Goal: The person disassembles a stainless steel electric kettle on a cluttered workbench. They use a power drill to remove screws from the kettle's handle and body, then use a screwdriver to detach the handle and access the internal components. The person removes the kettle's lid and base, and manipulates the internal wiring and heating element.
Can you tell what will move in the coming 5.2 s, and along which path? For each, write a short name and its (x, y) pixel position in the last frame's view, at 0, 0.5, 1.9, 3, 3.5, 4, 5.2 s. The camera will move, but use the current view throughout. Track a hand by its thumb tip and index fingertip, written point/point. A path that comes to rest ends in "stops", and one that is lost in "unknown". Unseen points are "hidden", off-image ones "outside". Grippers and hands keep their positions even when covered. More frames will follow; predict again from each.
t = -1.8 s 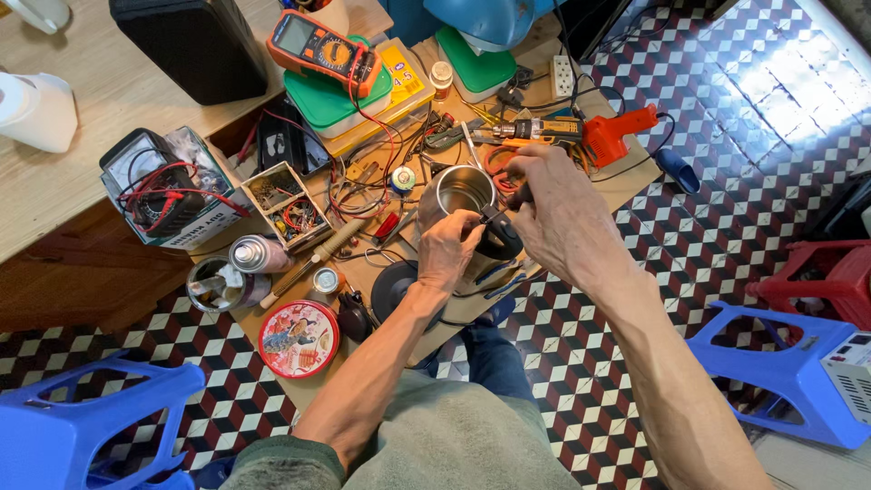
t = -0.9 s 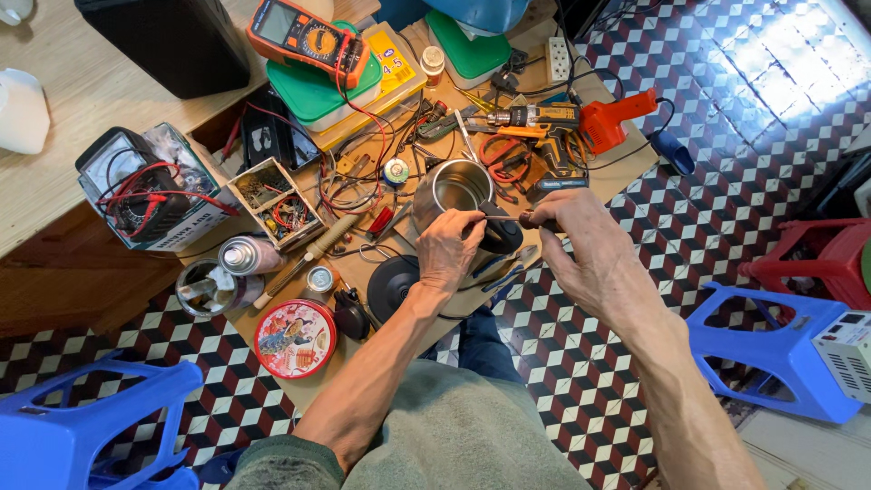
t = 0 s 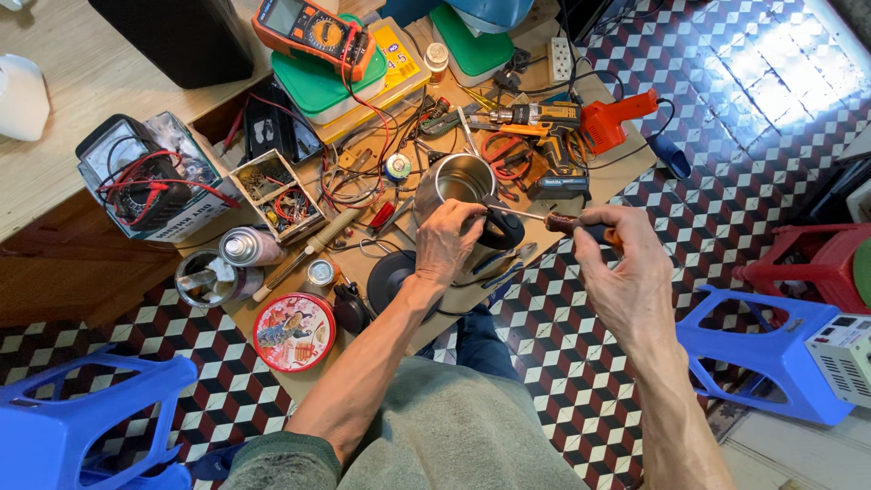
stainless steel kettle: (456, 193) (454, 197) (450, 220) (450, 220) (450, 220) (450, 220) (441, 198)
black and orange screwdriver: (561, 223) (572, 241) (465, 228) (534, 24) (504, 35) (514, 9) (507, 139)
blue desk lamp: (490, 11) (490, 11) (490, 11) outside outside outside outside
curved black handle cover: (504, 227) (504, 227) (504, 227) (504, 227) (504, 227) (504, 227) (528, 199)
left hand: (482, 218)/(480, 210) (484, 221)/(477, 217) (298, 311)/(298, 311) outside outside outside (467, 225)/(466, 207)
right hand: (579, 233)/(593, 216) (598, 252)/(605, 240) (496, 266)/(481, 240) (512, 36)/(522, 13) (498, 55)/(499, 16) (497, 22)/outside (536, 230)/(538, 208)

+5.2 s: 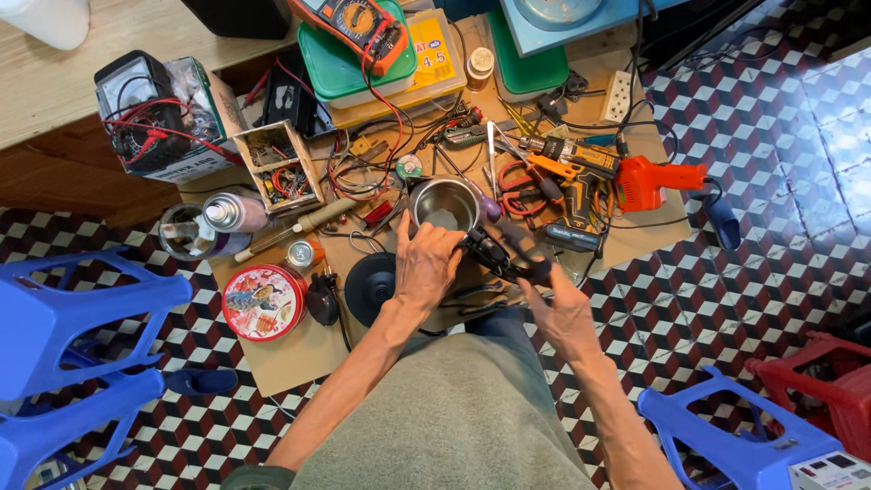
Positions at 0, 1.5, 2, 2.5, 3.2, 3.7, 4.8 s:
curved black handle cover: (524, 252) (541, 126) (555, 101) (531, 126) (533, 128) (527, 183) (520, 197)
small black plastic clip: hidden (334, 294) (258, 286) (267, 305) stops
left hand: (458, 254)/(462, 237) (334, 301)/(323, 305) (274, 287)/(262, 290) (352, 313)/(335, 310) (491, 272)/(472, 257) (534, 201)/(522, 181) (526, 202)/(516, 188)
right hand: (523, 283)/(535, 261) (563, 153)/(567, 136) (561, 153)/(571, 139) (564, 126)/(568, 105) (588, 132)/(585, 129) (594, 185)/(581, 179) (604, 179)/(564, 197)

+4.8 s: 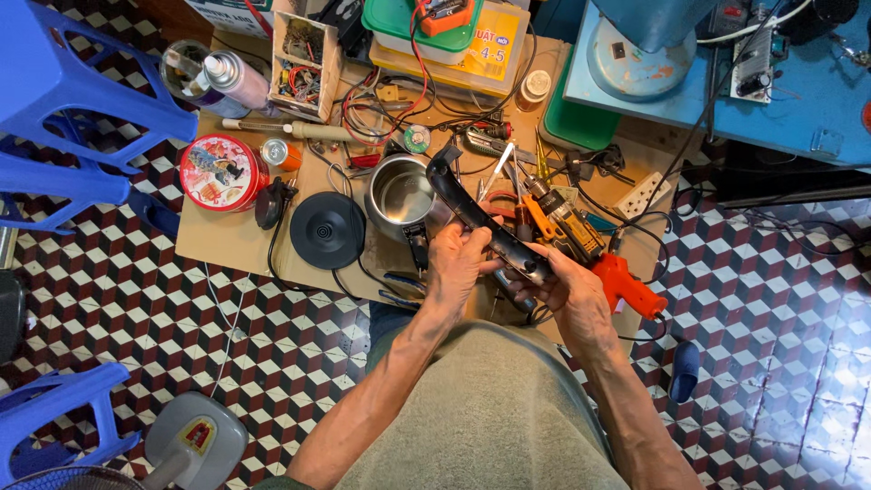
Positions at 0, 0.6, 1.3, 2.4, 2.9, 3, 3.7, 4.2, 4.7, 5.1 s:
stainless steel kettle: (406, 195) (406, 195) (406, 195) (419, 214) (430, 212) (431, 211) (431, 207) (417, 227) stops
curved black handle cover: (479, 219) (474, 201) (237, 173) (262, 179) stops
left hand: (486, 229)/(490, 213) (499, 223)/(509, 214) (262, 201)/(256, 203) (401, 231)/(400, 211) (430, 249)/(415, 221) (430, 247)/(414, 220) (434, 248)/(432, 235) (394, 190)/(397, 191) (404, 183)/(399, 190) (416, 215)/(405, 187)
right hand: (559, 251)/(521, 247) (548, 269)/(531, 254) (424, 277)/(427, 262) (433, 218)/(424, 210) (455, 202)/(438, 204) (453, 204)/(438, 203) (450, 202)/(438, 202) (437, 215)/(416, 225) (443, 212)/(421, 224) (426, 244)/(421, 229)

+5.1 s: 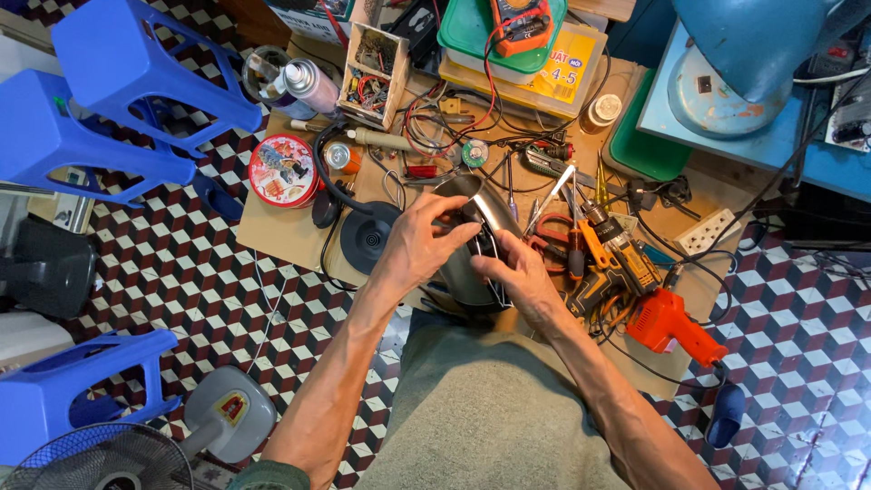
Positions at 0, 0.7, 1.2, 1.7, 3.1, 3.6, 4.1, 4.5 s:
stainless steel kettle: (475, 242) (455, 224) (469, 228) (473, 205) (468, 226) (461, 218) (455, 222) (457, 229)
black and orange screwdriver: (574, 242) (574, 242) (574, 242) (574, 242) (577, 249) (587, 251) (541, 359) (525, 368)
black plastic switch cap: (470, 218) (486, 258) (350, 244) (298, 172) (289, 167) stops
left hand: (476, 230)/(465, 199) (499, 275)/(474, 242) (364, 241)/(352, 234) (305, 185)/(287, 166) (445, 262)/(449, 211) (469, 269)/(481, 227) (477, 284)/(499, 251) (471, 291)/(490, 275)
right hand: (480, 258)/(475, 242) (485, 277)/(488, 248) (489, 277)/(497, 257) (475, 261)/(490, 252) (555, 292)/(571, 271) (581, 262)/(598, 261) (576, 381)/(589, 389) (559, 384)/(567, 394)

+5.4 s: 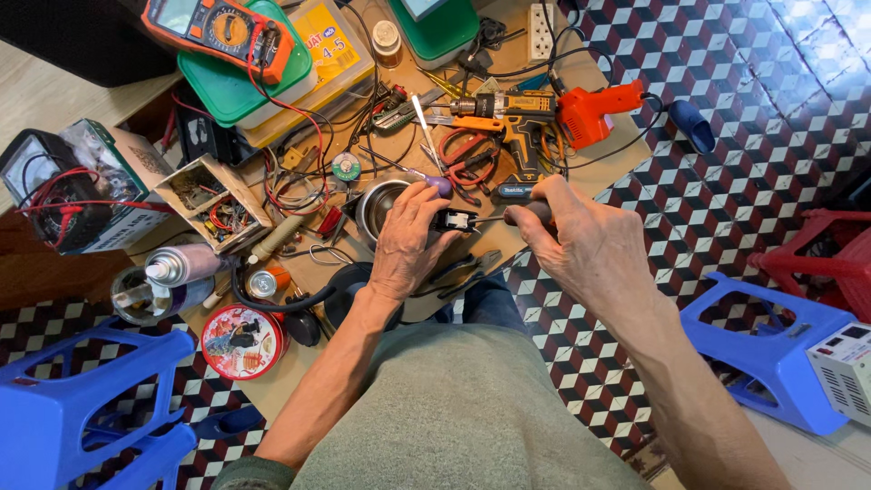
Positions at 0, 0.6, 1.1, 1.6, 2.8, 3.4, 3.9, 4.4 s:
black and orange screwdriver: (519, 215) (507, 223) (507, 218) (508, 213) (522, 208) (530, 205) (554, 215) (505, 172)
left hand: (453, 237)/(445, 202) (455, 235)/(448, 201) (453, 231)/(445, 197) (471, 233)/(462, 191) (474, 224)/(467, 181) (468, 216)/(465, 192) (465, 219)/(464, 190) (437, 237)/(430, 224)
right hand: (516, 215)/(541, 204) (520, 245)/(507, 220) (511, 222)/(511, 177) (514, 202)/(516, 183) (515, 199)/(517, 171) (535, 197)/(544, 174) (569, 216)/(580, 196) (522, 183)/(524, 153)

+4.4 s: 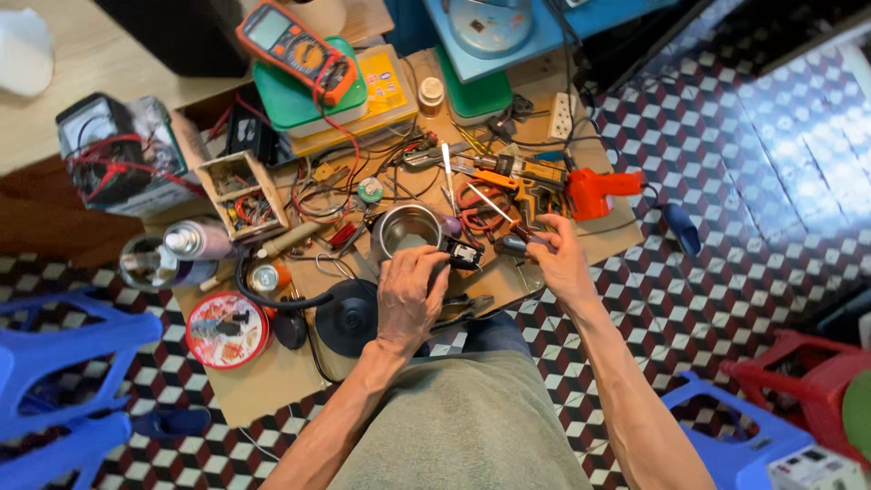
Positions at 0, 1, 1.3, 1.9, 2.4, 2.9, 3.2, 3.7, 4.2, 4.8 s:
black and orange screwdriver: (520, 229) (491, 200) stops
white switch with wires: (465, 253) (464, 265) (463, 265) (476, 269) (507, 284) (523, 269) (531, 258) (535, 255) (544, 232) (473, 231)
left hand: (446, 271)/(443, 257) (449, 263)/(440, 263) (447, 262)/(439, 264) (466, 273)/(457, 272) (536, 310)/(523, 307) (499, 299)/(493, 296) (524, 293)/(509, 288) (528, 279)/(520, 280) (493, 260)/(495, 261) (454, 239)/(474, 238)
right hand: (533, 243)/(539, 217) (472, 265)/(469, 253) (474, 265)/(468, 253) (486, 252)/(477, 263) (493, 271)/(486, 276) (516, 239)/(494, 273) (537, 228)/(502, 269) (548, 226)/(511, 258) (562, 214)/(537, 237) (497, 246)/(486, 232)

